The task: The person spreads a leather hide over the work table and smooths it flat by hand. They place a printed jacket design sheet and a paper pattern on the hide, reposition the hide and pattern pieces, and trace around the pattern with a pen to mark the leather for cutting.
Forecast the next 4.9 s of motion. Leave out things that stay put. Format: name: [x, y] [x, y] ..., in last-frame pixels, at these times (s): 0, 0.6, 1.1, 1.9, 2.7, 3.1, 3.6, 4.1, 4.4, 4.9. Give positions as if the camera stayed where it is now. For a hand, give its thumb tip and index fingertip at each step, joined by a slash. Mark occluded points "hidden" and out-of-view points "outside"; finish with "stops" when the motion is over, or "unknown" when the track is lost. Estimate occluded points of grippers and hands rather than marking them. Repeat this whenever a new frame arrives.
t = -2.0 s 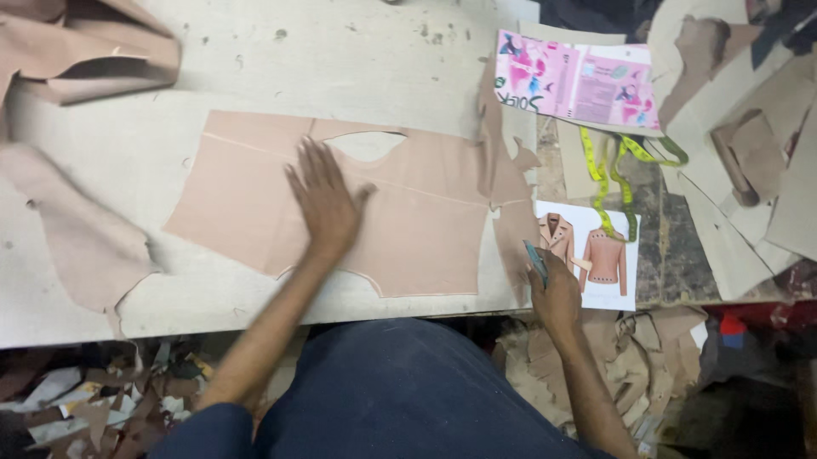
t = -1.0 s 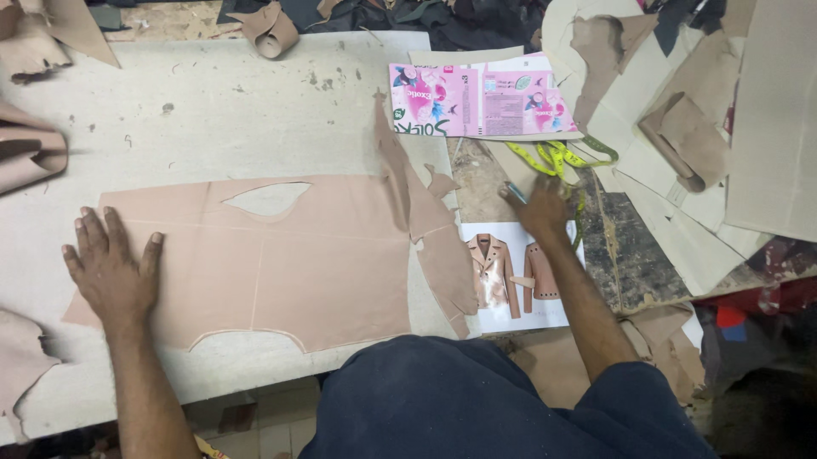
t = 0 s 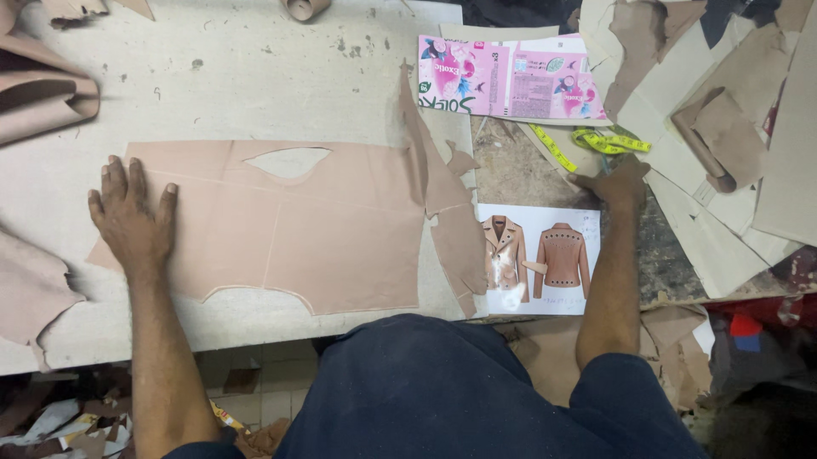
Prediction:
cream card pattern: [564, 150] [569, 154] [587, 126] [489, 125] [240, 140] stops
blue pen-like cutter: hidden hidden [607, 203] [588, 212] [332, 146] [329, 150] [331, 152] [327, 150] [328, 152] [334, 150]
yellow measuring tape: [597, 142] [601, 141] [612, 133] [582, 156] stops
pink printed cardboard: [508, 80] [508, 80] [525, 62] [519, 83] stops
left hand: [178, 185]/[132, 154] [175, 185]/[134, 158] [176, 182]/[134, 157] [162, 184]/[141, 154] [141, 165]/[140, 145] [145, 170]/[144, 143] [141, 160]/[146, 141] [141, 160]/[145, 141] [137, 157]/[149, 146] [142, 154]/[156, 147]
right hand: [565, 177]/[625, 153] [557, 176]/[607, 149] [607, 148]/[608, 148] [557, 207]/[589, 179] [316, 151]/[339, 138] [317, 160]/[344, 126] [319, 163]/[347, 125] [320, 165]/[345, 122] [319, 166]/[347, 127] [324, 165]/[345, 131]

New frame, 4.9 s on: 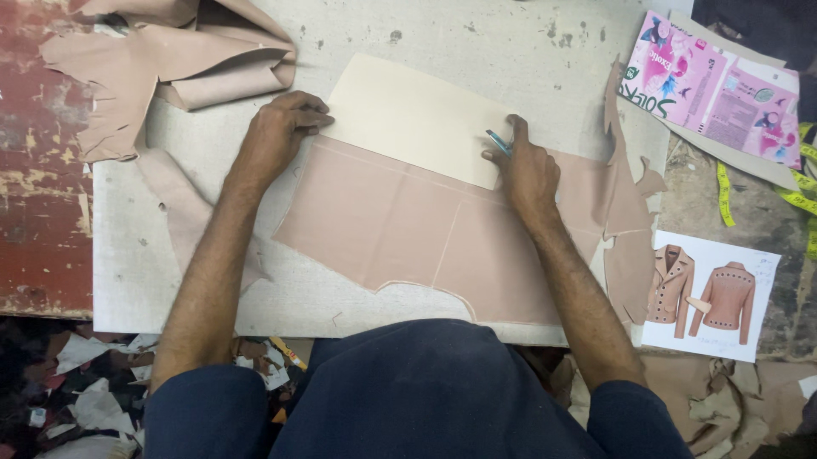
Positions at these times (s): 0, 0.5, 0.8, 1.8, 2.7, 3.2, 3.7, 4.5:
cream card pattern: [419, 120] [423, 118] [429, 123] [425, 127] [422, 119] [420, 114] [449, 124] [449, 124]
blue pen-like cutter: [498, 142] [467, 148] [353, 145] [446, 185] [543, 201] [493, 148] [649, 179] [666, 228]
ragged tan leather offcut: [627, 219] [627, 219] [627, 219] [627, 219] [627, 219] [627, 219] [629, 191] [638, 209]
left hand: [315, 124]/[330, 118] [324, 111]/[330, 115] [383, 123]/[374, 124] [356, 132]/[398, 131] [327, 121]/[368, 108] [352, 116]/[317, 72] [445, 192]/[464, 162] [533, 222]/[547, 187]
right hand: [484, 155]/[514, 122] [484, 162]/[476, 145] [370, 151]/[357, 140] [464, 192]/[443, 176] [522, 201]/[508, 187] [474, 157]/[480, 157] [636, 174]/[650, 167] [649, 225]/[669, 215]

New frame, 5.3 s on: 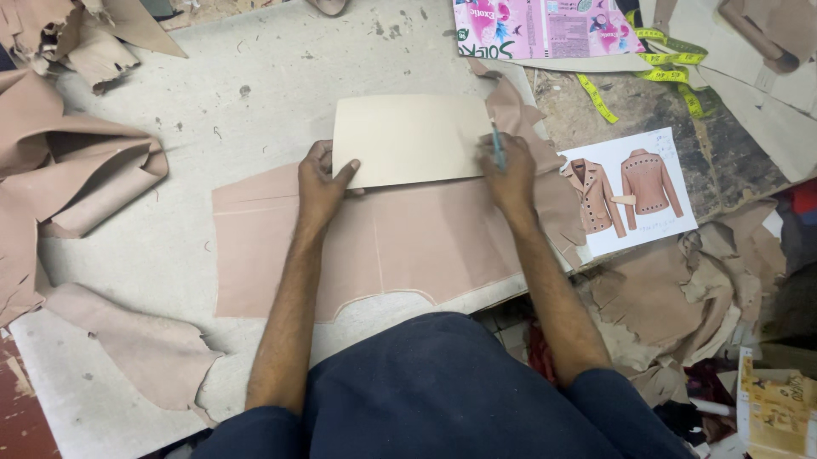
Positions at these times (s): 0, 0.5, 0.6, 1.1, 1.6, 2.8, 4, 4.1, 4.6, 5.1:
cream card pattern: [412, 140] [418, 134] [425, 141] [430, 141] [429, 141] [425, 140] [428, 144] stops
blue pen-like cutter: [498, 147] [568, 183] [564, 177] [527, 161] [528, 161] [521, 158] [455, 184] [455, 183] [454, 191] [534, 175]
ragged tan leather offcut: [541, 163] [536, 157] [533, 155] [541, 131] stops
left hand: [354, 160]/[344, 144] [346, 164]/[336, 153] [363, 165]/[353, 153] [370, 166]/[354, 157] [369, 168]/[351, 158] [363, 168]/[342, 146] [364, 173]/[343, 153] stops
right hand: [483, 157]/[486, 141] [548, 173]/[547, 164] [547, 172]/[545, 160] [510, 171]/[515, 152] [510, 170]/[514, 150] [503, 169]/[508, 150] [409, 192]/[393, 184] [404, 190]/[392, 183] [402, 201]/[392, 191] [494, 190]/[475, 180]

